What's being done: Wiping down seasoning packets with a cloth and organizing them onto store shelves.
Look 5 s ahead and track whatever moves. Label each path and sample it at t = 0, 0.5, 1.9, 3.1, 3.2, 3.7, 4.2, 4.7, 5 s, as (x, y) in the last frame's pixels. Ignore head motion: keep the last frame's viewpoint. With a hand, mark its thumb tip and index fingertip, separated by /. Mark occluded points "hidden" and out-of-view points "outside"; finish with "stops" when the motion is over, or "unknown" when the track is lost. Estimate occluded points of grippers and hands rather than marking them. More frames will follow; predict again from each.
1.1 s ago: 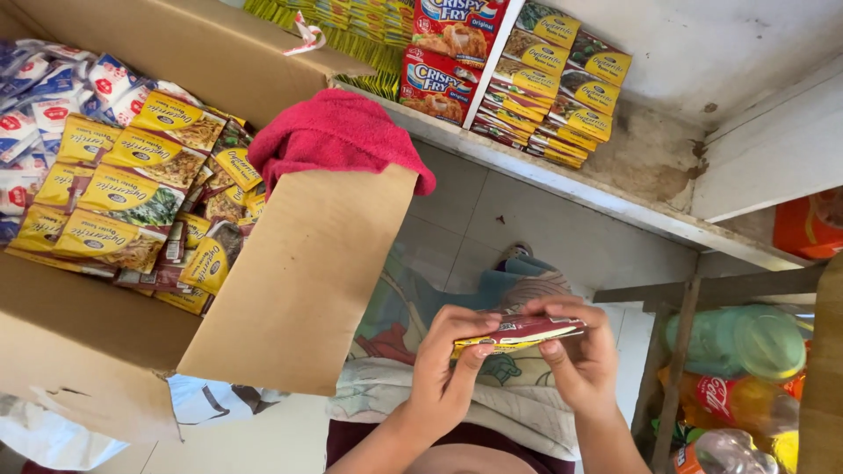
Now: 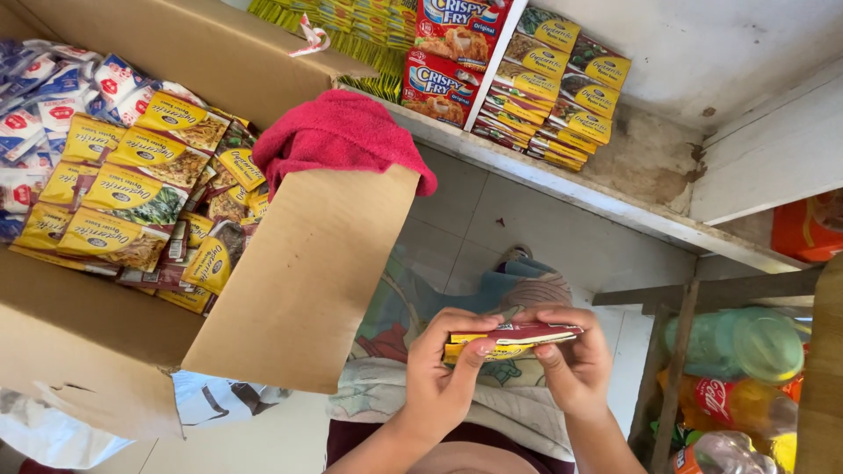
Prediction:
folded strip of yellow oyster sauce sachets: (511, 341) (545, 347) (518, 385) (497, 350) (481, 336) (485, 308) (532, 337) (519, 301) (531, 246)
left hand: (487, 341)/(489, 328) (503, 391)/(501, 297) (434, 278)/(456, 248) (480, 324)/(479, 265) (463, 310)/(458, 252) (457, 306)/(437, 265) (412, 301)/(459, 283) (453, 300)/(449, 278) (462, 261)/(458, 243)
right hand: (541, 344)/(548, 314) (612, 332)/(605, 321) (704, 461)/(685, 430) (573, 355)/(546, 288) (582, 383)/(537, 323) (586, 366)/(530, 319) (620, 326)/(593, 292) (624, 296)/(599, 272) (626, 227)/(610, 211)

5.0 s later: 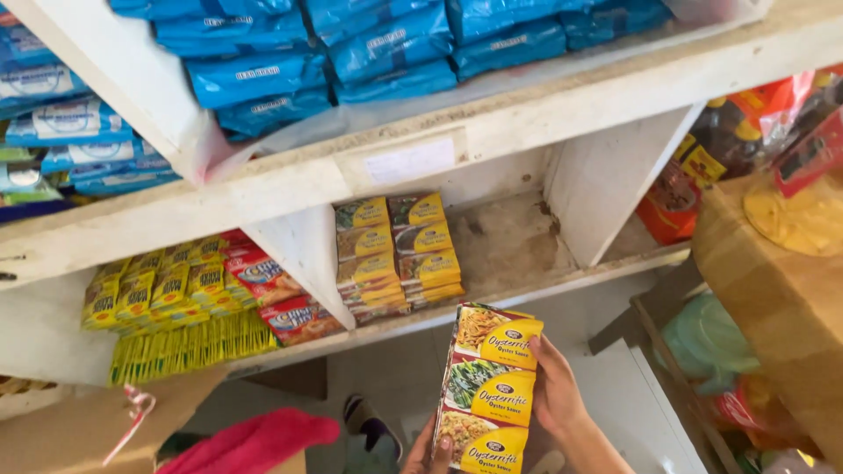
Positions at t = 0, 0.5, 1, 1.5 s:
folded strip of yellow oyster sauce sachets: (487, 391) (459, 287) (444, 267) (444, 277)
left hand: (446, 440)/(436, 416) (432, 342)/(427, 331) (416, 298)/(417, 296) (421, 297)/(419, 296)
right hand: (536, 341)/(517, 328) (478, 242)/(476, 232) (462, 219)/(467, 214) (463, 218)/(464, 215)

